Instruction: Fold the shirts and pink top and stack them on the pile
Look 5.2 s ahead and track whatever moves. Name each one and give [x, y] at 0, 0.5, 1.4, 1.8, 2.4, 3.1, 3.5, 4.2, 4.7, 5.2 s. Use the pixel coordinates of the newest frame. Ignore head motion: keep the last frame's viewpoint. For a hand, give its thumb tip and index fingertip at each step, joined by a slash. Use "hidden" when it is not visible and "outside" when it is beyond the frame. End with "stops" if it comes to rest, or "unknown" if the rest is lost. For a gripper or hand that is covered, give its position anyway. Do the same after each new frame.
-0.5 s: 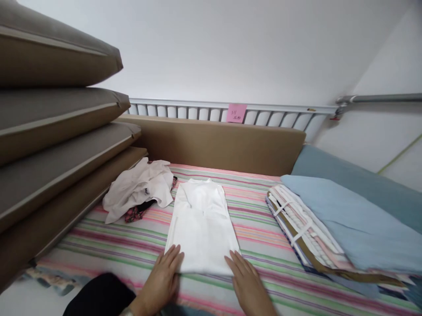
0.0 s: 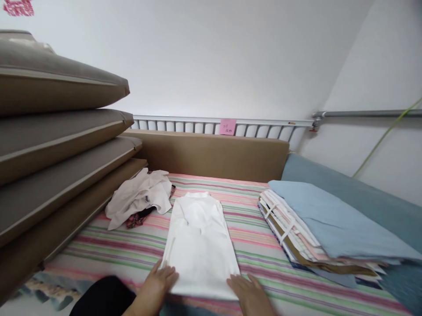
cream-white blouse with neck ties: [200, 248] [200, 255] [199, 240] [199, 233] [206, 171] [198, 255] [201, 243] [195, 243] [189, 244] [189, 243]
left hand: [170, 284]/[181, 281] [166, 277]/[163, 286] [181, 217]/[181, 214] [180, 208]/[180, 208] [180, 172]/[183, 175] [158, 271]/[168, 268] [196, 268]/[201, 246] [200, 265]/[204, 250] [207, 276]/[204, 250] [205, 272]/[204, 250]
right hand: [241, 298]/[225, 283] [239, 283]/[242, 296] [211, 214]/[212, 211] [214, 209]/[213, 207] [232, 178]/[227, 177] [218, 296]/[211, 294] [231, 235]/[229, 231] [208, 209]/[208, 209] [200, 215]/[200, 214] unknown

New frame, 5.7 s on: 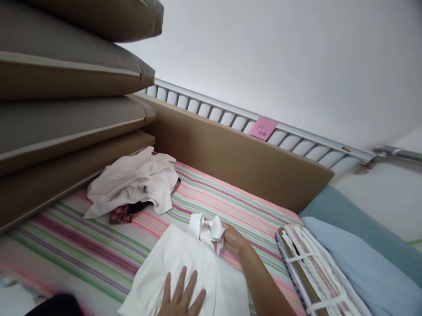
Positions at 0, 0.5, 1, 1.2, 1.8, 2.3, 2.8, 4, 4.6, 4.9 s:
cream-white blouse with neck ties: [187, 265] [181, 264] [189, 267] [191, 269] [193, 270] [193, 282] [194, 282] [194, 311] [190, 314] [194, 296]
left hand: [196, 306]/[205, 290] [196, 306]/[204, 291] outside/[207, 291] outside/[207, 292] outside/[207, 292] outside/[206, 311] outside/[207, 313] outside/[189, 303] [163, 299]/[169, 297] [164, 286]/[165, 289]

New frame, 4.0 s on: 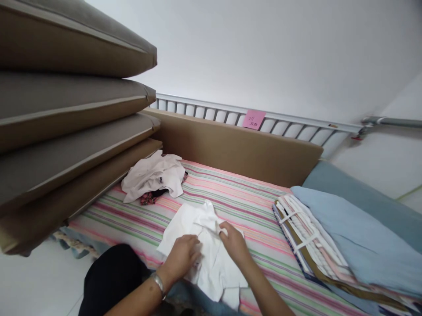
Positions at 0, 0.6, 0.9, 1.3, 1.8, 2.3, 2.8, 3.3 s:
cream-white blouse with neck ties: [204, 246] [202, 248] [204, 240] [203, 238] [208, 236] [204, 241] [207, 241] [202, 244]
left hand: [198, 255]/[201, 244] [184, 244]/[188, 244] [184, 237]/[185, 239] [183, 239]/[185, 240] [187, 236]/[190, 238] [184, 240]/[188, 241] [183, 241]/[188, 242] [181, 243]/[181, 246]
right hand: [221, 232]/[217, 229] [211, 247]/[207, 246] [202, 257]/[198, 259] [202, 252]/[194, 246] [190, 241]/[185, 234] [199, 259]/[191, 250] [186, 250]/[180, 239] [207, 266]/[200, 256]

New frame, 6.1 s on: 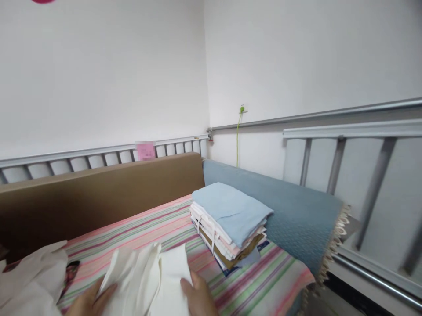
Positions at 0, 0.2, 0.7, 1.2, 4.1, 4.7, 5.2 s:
cream-white blouse with neck ties: [148, 285] [179, 246] [230, 202] [233, 210] [230, 206] stops
white collared shirt: [33, 283] [33, 283] [33, 283] [33, 283] [33, 283] outside outside
right hand: [179, 278]/[176, 272] [210, 233]/[206, 229] [251, 204]/[249, 202] [255, 211]/[255, 208] unknown

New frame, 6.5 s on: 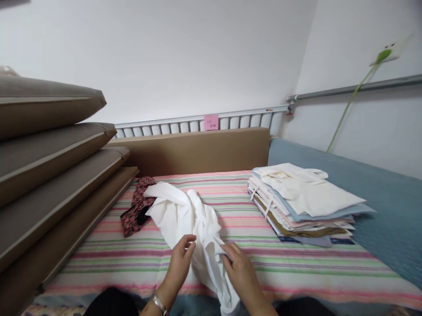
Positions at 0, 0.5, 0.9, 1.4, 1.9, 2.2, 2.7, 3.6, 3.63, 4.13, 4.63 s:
white collared shirt: [191, 230] [187, 234] [141, 248] [129, 269] [157, 242] [178, 244] [173, 249] [168, 255] [167, 256] [168, 248] [168, 247]
left hand: [195, 241]/[197, 239] [196, 242]/[191, 238] [92, 255]/[92, 253] [66, 303]/[64, 294] [78, 256]/[83, 245] [133, 252]/[135, 243] [111, 254]/[110, 252] [117, 265]/[117, 272] [117, 264]/[117, 271] [166, 289]/[170, 275] [180, 249]/[186, 250]
right hand: [224, 255]/[216, 250] [193, 305]/[189, 312] [214, 272]/[208, 268] [181, 264]/[169, 257] [220, 220]/[217, 216] [232, 234]/[231, 235] [241, 233]/[239, 233] [218, 258]/[214, 246] [217, 258]/[212, 248] [202, 239]/[204, 245] [201, 246]/[200, 244]

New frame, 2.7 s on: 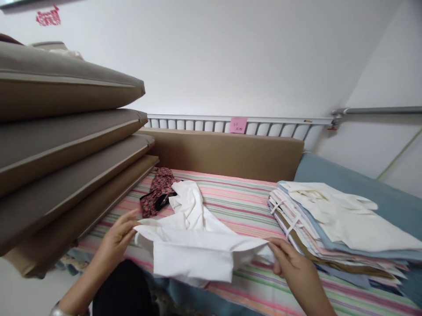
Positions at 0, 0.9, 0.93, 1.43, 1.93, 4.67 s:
white collared shirt: [196, 239] [186, 244] [186, 244] [188, 237] [189, 237] [213, 193]
left hand: [141, 228]/[140, 226] [141, 239]/[139, 245] [141, 239]/[139, 245] [186, 273]/[189, 262] [203, 241]/[205, 244] [168, 144]/[167, 149]
right hand: [268, 242]/[263, 242] [235, 260]/[232, 248] [235, 260]/[230, 249] [219, 238]/[220, 244] [221, 244]/[219, 242] [290, 139]/[286, 141]

